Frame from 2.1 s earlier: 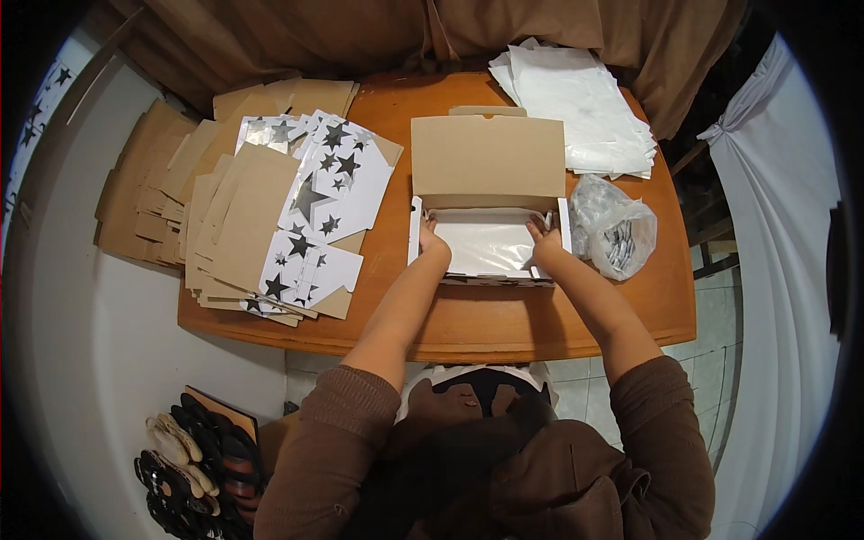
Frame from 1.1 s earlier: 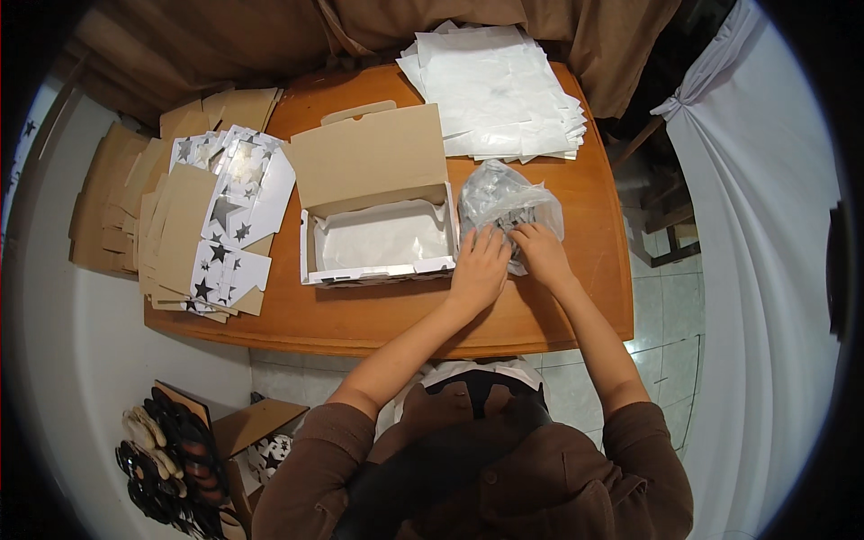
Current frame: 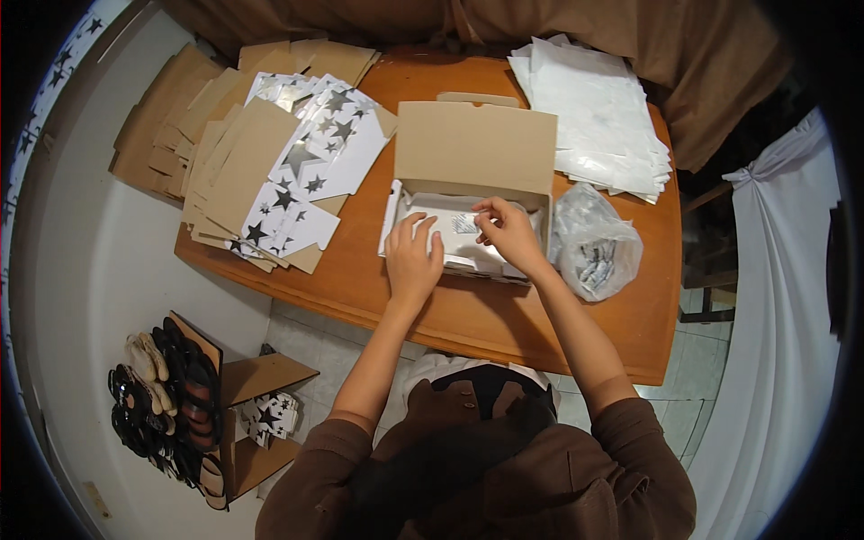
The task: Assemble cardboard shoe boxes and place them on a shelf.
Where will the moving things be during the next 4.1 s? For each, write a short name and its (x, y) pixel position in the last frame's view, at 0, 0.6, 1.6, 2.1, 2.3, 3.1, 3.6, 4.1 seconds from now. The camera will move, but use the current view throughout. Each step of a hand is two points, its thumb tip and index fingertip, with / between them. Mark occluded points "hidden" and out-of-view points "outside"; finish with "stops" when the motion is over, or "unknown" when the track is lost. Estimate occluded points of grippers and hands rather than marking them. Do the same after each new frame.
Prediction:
small silica gel packet: (466, 224) hidden (414, 229) stops
left hand: (436, 237)/(433, 221) (400, 248)/(387, 259) (390, 253)/(390, 257) (396, 243)/(388, 236) (433, 269)/(436, 257) (450, 281)/(456, 267) (449, 280)/(456, 272) (448, 272)/(454, 263)
right hand: (477, 219)/(475, 210) (401, 205)/(390, 201) (408, 189)/(407, 189) (448, 243)/(445, 239) (447, 260)/(443, 260) (503, 280)/(495, 267) (511, 285)/(507, 278) (510, 284)/(505, 273)

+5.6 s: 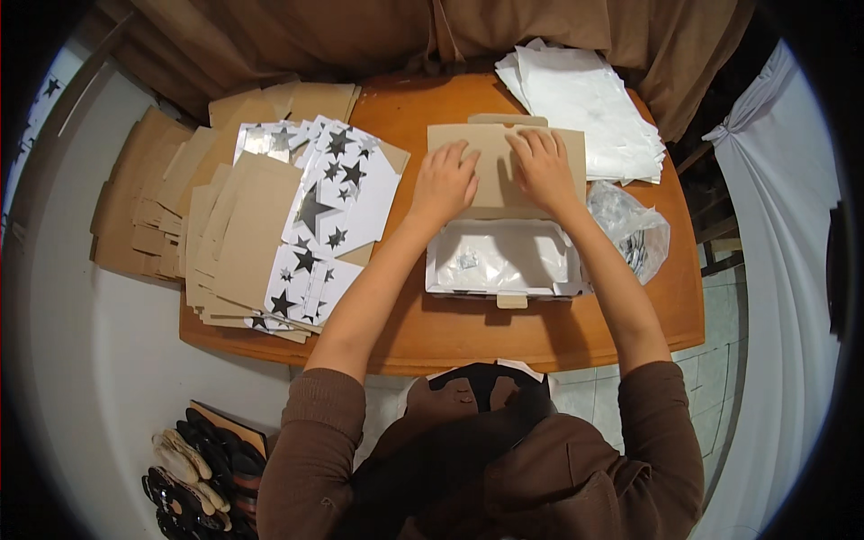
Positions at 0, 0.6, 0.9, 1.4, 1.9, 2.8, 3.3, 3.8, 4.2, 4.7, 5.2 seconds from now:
star-patterned shoe box: (505, 227) (510, 232) (512, 254) (513, 248) (512, 247) (503, 250) stops
left hand: (476, 177)/(477, 152) (482, 158)/(489, 143) (472, 227)/(489, 215) (461, 268)/(483, 253) (456, 239)/(467, 229) (449, 212)/(453, 206) (445, 233)/(451, 223) (450, 256)/(469, 244) (458, 275)/(474, 258) (470, 287)/(478, 276) (473, 287)/(475, 279)
right hand: (516, 164)/(508, 143) (532, 154)/(523, 145) (545, 237)/(533, 211) (538, 286)/(524, 265) (593, 238)/(595, 212) (577, 274)/(592, 260) (579, 282)/(586, 265) (536, 284)/(536, 256) (531, 285)/(525, 264) (534, 295)/(532, 279) (537, 291)/(532, 281)

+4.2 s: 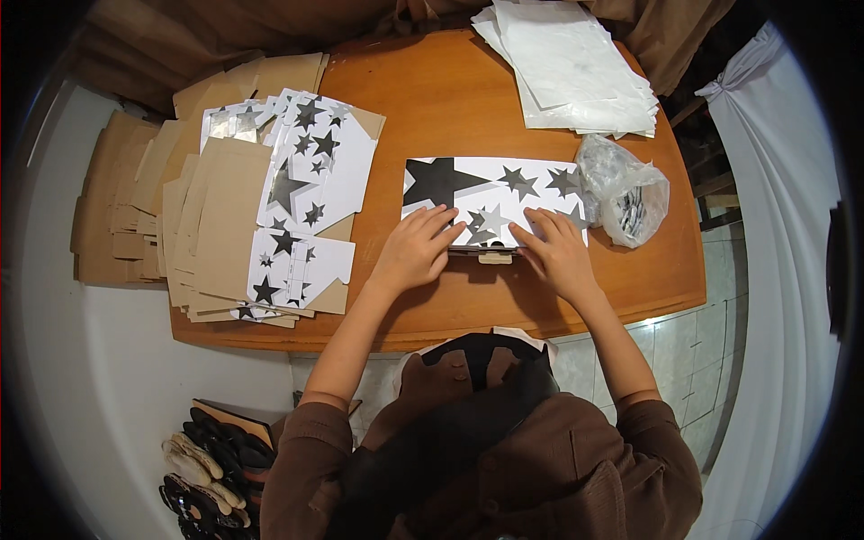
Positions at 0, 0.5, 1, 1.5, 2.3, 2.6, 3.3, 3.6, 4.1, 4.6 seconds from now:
left hand: (444, 243)/(461, 223) (458, 255)/(466, 242) (462, 254)/(464, 246) (464, 261)/(470, 248) (483, 265)/(482, 258) (482, 262)/(481, 255) (476, 268)/(480, 269) (475, 263)/(481, 264) (474, 262)/(481, 253) (486, 257)/(481, 236)
right hand: (525, 248)/(516, 226) (528, 258)/(525, 242) (530, 254)/(525, 244) (521, 261)/(518, 250) (507, 272)/(508, 258) (511, 271)/(505, 261) (509, 272)/(505, 264) (512, 270)/(507, 261) (510, 267)/(504, 255) (511, 268)/(509, 253)

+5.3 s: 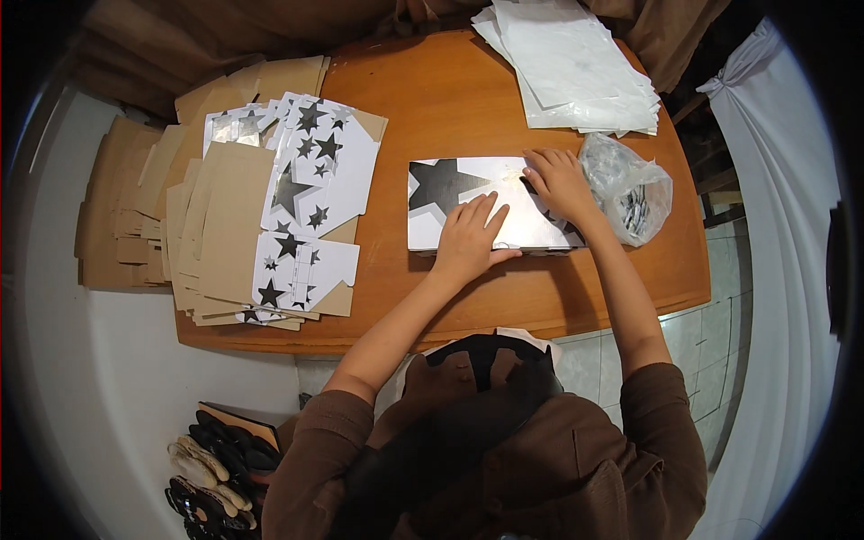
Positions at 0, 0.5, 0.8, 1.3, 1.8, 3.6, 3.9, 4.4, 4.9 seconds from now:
star-patterned shoe box: (494, 205) (493, 205) (487, 193) (492, 200) (513, 223) hidden hidden hidden hidden
left hand: (517, 252)/(506, 207) (513, 253)/(505, 211) (464, 217)/(457, 173) (431, 268)/(439, 229) (472, 276)/(461, 228) unknown
right hand: (529, 173)/(529, 155) (529, 171)/(528, 157) (539, 191)/(546, 179) (538, 244)/(542, 219) (541, 263)/(569, 191) unknown

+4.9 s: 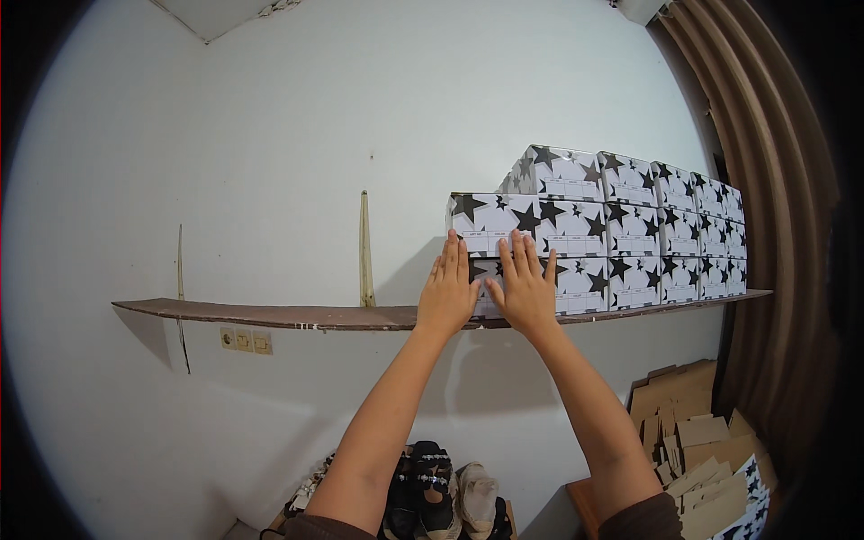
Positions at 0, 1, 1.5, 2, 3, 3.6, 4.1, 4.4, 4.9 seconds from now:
star-patterned shoe box blank: (726, 516) (726, 516) (726, 516) (716, 535) hidden hidden hidden hidden hidden
left hand: (478, 281)/(459, 240) outside unknown
right hand: (488, 280)/(505, 240) outside unknown

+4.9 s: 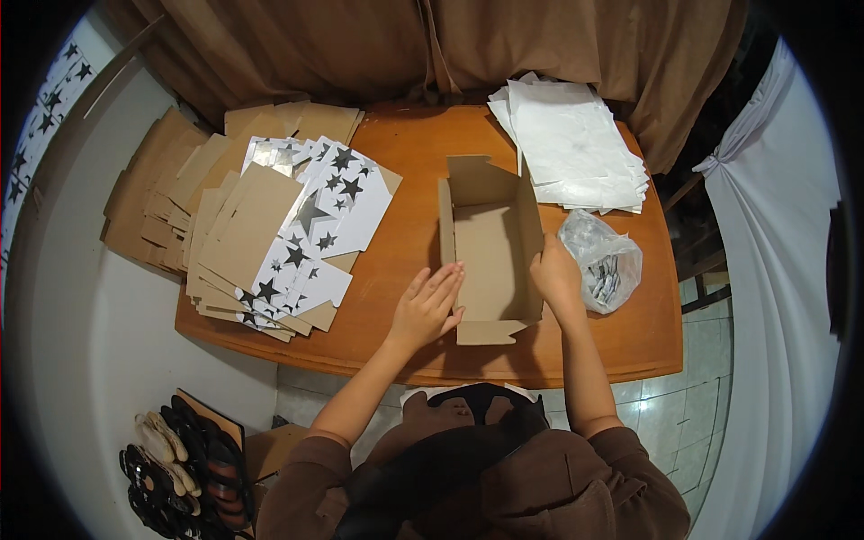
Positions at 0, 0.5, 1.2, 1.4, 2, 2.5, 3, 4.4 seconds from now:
star-patterned shoe box blank: (490, 254) (487, 242) (480, 244) (478, 244) (474, 251) stops
left hand: (460, 307)/(460, 274) (457, 257)/(454, 227) (448, 208)/(458, 170) (450, 222)/(457, 184) (476, 325)/(475, 279) (455, 361)/(474, 308) (493, 287)/(492, 272) (479, 281)/(478, 281)
right hand: (541, 254)/(545, 245) (532, 261)/(538, 241) (511, 275)/(525, 259) (499, 267)/(521, 251) (496, 250)/(518, 229) (487, 260)/(505, 225) (501, 248)/(511, 223) (519, 250)/(518, 230)

